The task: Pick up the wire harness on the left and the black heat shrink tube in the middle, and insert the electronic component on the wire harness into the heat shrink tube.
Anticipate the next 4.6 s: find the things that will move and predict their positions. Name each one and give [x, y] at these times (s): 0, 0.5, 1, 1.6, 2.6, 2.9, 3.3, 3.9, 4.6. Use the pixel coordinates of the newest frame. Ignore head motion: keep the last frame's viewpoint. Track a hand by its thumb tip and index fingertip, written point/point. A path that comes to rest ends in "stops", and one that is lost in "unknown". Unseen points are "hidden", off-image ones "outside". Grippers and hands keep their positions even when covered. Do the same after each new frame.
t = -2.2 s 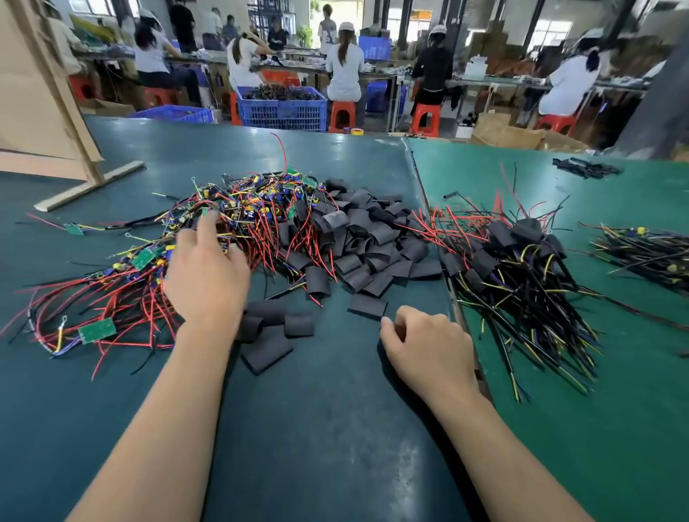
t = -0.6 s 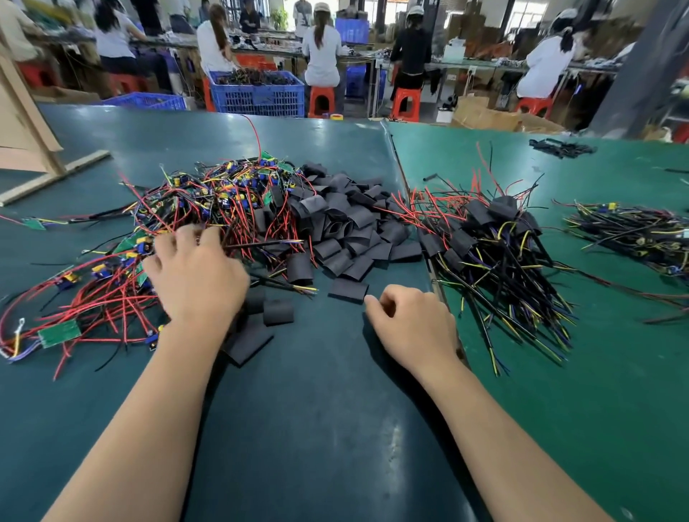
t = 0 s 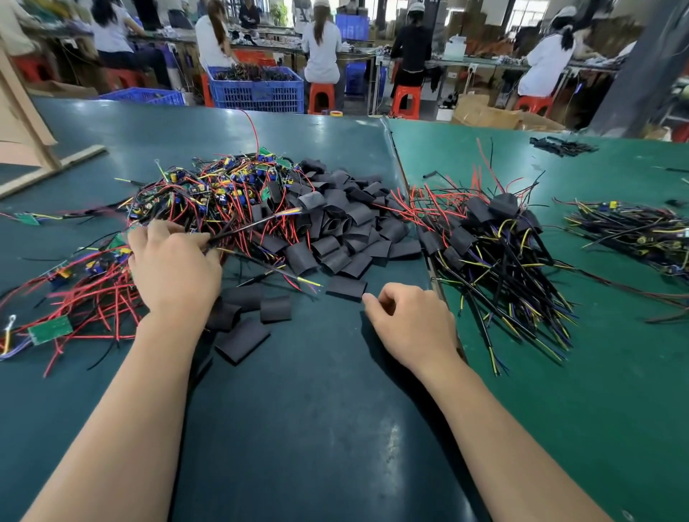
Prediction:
wire harness with circuit board: [194, 242] [236, 220] [375, 275] [449, 253] [464, 254] [466, 255] [465, 264] [398, 269] [386, 270]
black heat shrink tube: [346, 287] [346, 287] [348, 287] [350, 288] [343, 279] [338, 274] [342, 271] [350, 277] [356, 274]
left hand: [209, 249]/[200, 235] [231, 223]/[240, 193] [368, 269]/[370, 264] [347, 297]/[354, 270] [351, 291]/[341, 267] [348, 280]/[334, 254] [351, 282]/[337, 247] [359, 291]/[353, 258] [365, 283]/[358, 253]
right hand: [367, 288]/[389, 318] [366, 286]/[382, 310] [351, 300]/[354, 252] [441, 240]/[428, 244] [434, 249]/[448, 235] [434, 251]/[447, 238] [430, 262]/[446, 252] [393, 254]/[392, 247] [389, 261]/[396, 258]

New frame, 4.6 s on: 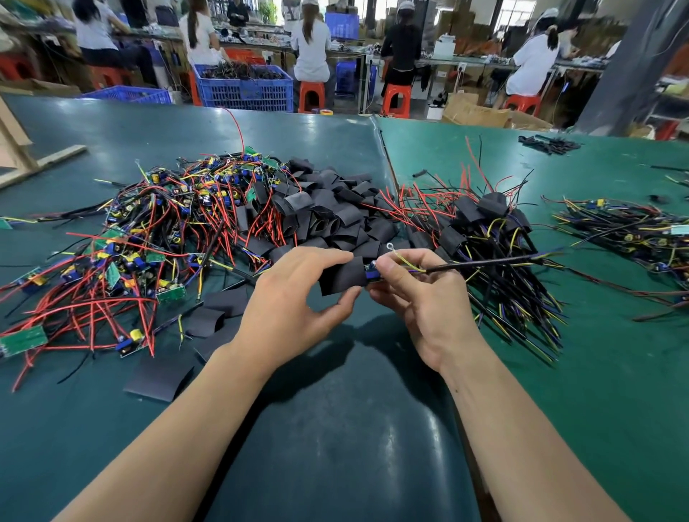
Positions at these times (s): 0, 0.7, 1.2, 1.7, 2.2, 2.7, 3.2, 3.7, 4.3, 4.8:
wire harness with circuit board: [374, 272] [369, 268] [369, 271] [366, 274] [354, 267] [357, 270] [359, 273] [365, 264] [372, 266] [372, 272]
black heat shrink tube: [342, 277] [336, 278] [339, 276] [341, 277] [332, 274] [335, 275] [338, 277] [344, 266] [353, 271] [356, 273]
left hand: [352, 286]/[345, 255] [349, 282]/[352, 269] [356, 283]/[348, 254] [358, 292]/[349, 254] [352, 285]/[339, 246] [355, 286]/[343, 248] [358, 289]/[351, 256] [341, 283]/[322, 245] [348, 296]/[330, 258] [353, 292]/[337, 260]
right hand: [376, 263]/[384, 260] [377, 270]/[376, 261] [374, 281]/[375, 262] [371, 279]/[364, 264] [371, 262]/[359, 253] [372, 260]/[359, 272] [365, 267]/[362, 268] [381, 256]/[377, 260] [384, 254]/[384, 253] [380, 259]/[376, 262]

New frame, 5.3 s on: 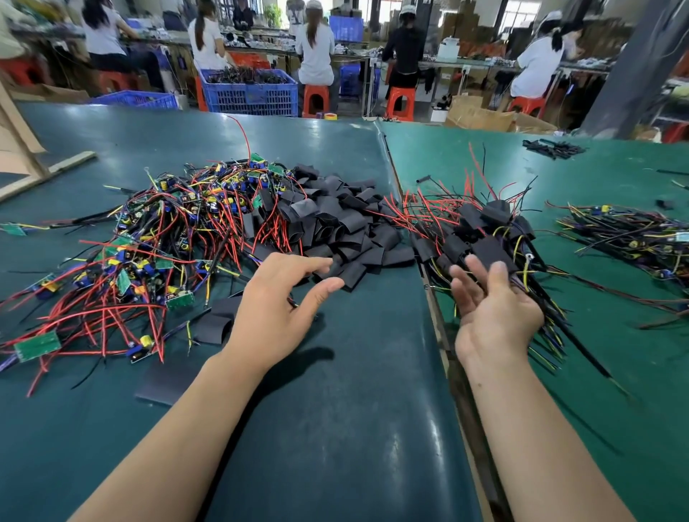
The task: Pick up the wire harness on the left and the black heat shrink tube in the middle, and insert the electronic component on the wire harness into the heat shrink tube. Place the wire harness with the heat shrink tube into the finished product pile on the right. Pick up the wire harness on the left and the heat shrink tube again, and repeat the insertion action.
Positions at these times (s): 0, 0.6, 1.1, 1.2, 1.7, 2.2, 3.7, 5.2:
wire harness with circuit board: hidden hidden [223, 280] [226, 279] [300, 258] [400, 268] [447, 273] [426, 271]
black heat shrink tube: hidden hidden [291, 266] [291, 266] [291, 266] [291, 266] [302, 289] [342, 288]
left hand: [335, 278]/[329, 263] [315, 280]/[310, 276] [243, 285]/[247, 270] [239, 285]/[250, 275] [309, 267]/[335, 254] [327, 299]/[320, 275] [300, 300]/[308, 270] [335, 306]/[352, 269]
right hand: [493, 264]/[484, 269] [491, 271]/[465, 276] [410, 264]/[395, 291] [402, 265]/[388, 295] [327, 321]/[335, 279] [411, 254]/[406, 252] [410, 273]/[423, 265] [393, 274]/[403, 269]

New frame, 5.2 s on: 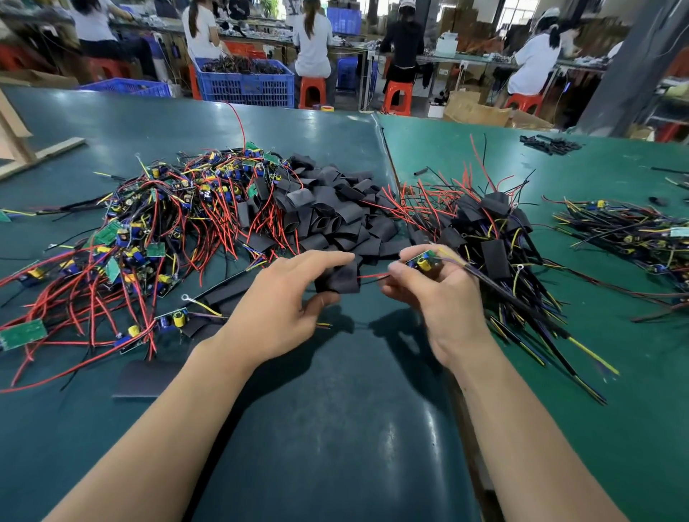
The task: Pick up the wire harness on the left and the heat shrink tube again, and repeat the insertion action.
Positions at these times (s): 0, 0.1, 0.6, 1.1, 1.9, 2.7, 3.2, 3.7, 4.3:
wire harness with circuit board: [424, 262] [409, 264] [381, 266] [372, 271] [372, 275] [370, 283] [368, 277] [454, 241] [467, 285]
black heat shrink tube: [339, 278] [346, 280] [343, 272] [344, 276] [348, 277] [347, 284] [349, 274] [447, 233] hidden
left hand: [331, 296]/[349, 258] [339, 300]/[357, 260] [340, 289]/[353, 251] [337, 291]/[355, 256] [339, 291]/[355, 253] [343, 295]/[359, 258] [349, 290]/[353, 249] [338, 271]/[338, 246] [321, 267]/[323, 251]
right hand: [391, 264]/[401, 258] [378, 264]/[380, 267] [377, 270]/[384, 258] [375, 268]/[388, 263] [369, 283]/[379, 272] [368, 287]/[374, 283] [371, 277]/[370, 275] [438, 240]/[436, 246] [463, 271]/[450, 267]

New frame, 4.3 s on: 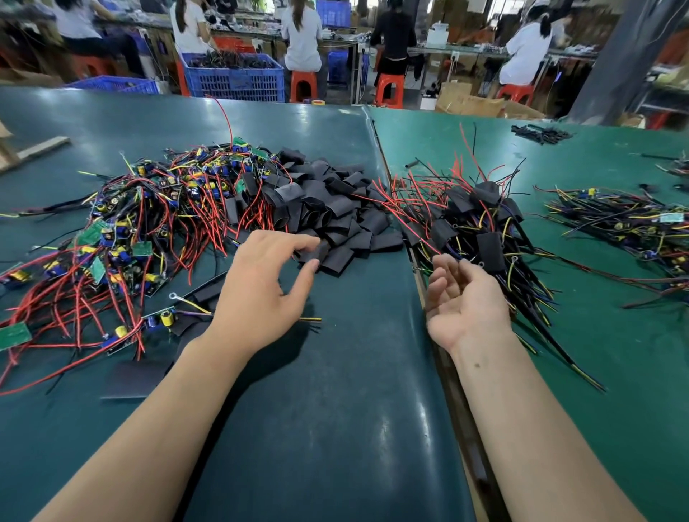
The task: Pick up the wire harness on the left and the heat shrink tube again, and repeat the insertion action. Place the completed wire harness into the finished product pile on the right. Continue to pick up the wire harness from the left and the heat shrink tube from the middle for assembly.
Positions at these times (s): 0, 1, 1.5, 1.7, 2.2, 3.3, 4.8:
wire harness with circuit board: [458, 274] [470, 278] [469, 287] [469, 287] [469, 287] [469, 287] hidden
wire harness with circuit board: hidden hidden [196, 281] [202, 275] [266, 257] [411, 263] [432, 239]
left hand: [311, 261]/[313, 244] [245, 254]/[239, 243] [224, 267]/[215, 261] [216, 261]/[217, 250] [299, 253]/[318, 245] [330, 279]/[318, 246] [356, 295]/[347, 261]
right hand: [454, 261]/[441, 258] [462, 252]/[456, 246] [395, 265]/[387, 259] [373, 269]/[368, 271] [326, 300]/[327, 278] [402, 249]/[404, 252] [412, 238]/[417, 231]

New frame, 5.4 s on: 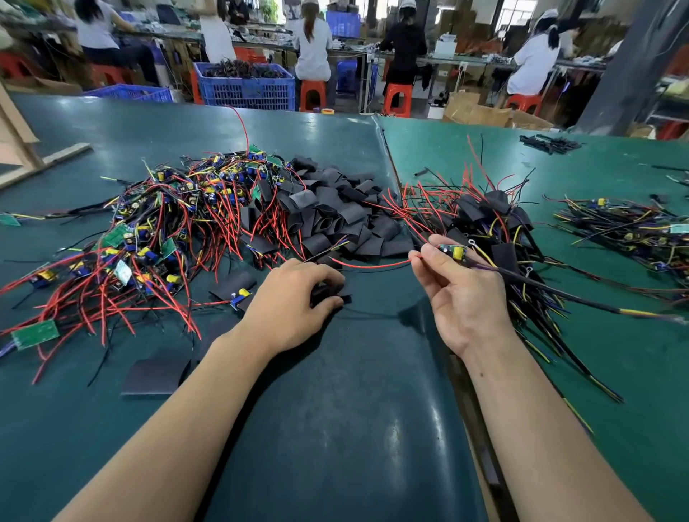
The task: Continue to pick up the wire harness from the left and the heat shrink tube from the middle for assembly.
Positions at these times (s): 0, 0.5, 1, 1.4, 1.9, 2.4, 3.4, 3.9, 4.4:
wire harness with circuit board: [452, 252] [438, 264] [443, 262] [466, 250] [457, 252] [444, 251] [423, 262] [373, 274] [369, 274]
black heat shrink tube: [328, 293] [324, 293] [321, 283] [330, 278] [331, 273] [332, 275] [340, 285] [347, 282] [349, 280]
left hand: [340, 296]/[340, 278] [340, 302]/[337, 280] [332, 291]/[334, 266] [334, 290]/[337, 253] [338, 286]/[333, 238] [339, 291]/[338, 241] [347, 301]/[349, 252] [356, 297]/[356, 246] [356, 293]/[357, 244]
right hand: [419, 250]/[428, 240] [407, 266]/[415, 261] [411, 265]/[423, 255] [430, 247]/[447, 239] [423, 251]/[439, 240] [412, 254]/[424, 241] [407, 251]/[402, 257] [378, 265]/[384, 265] [373, 272]/[382, 271]

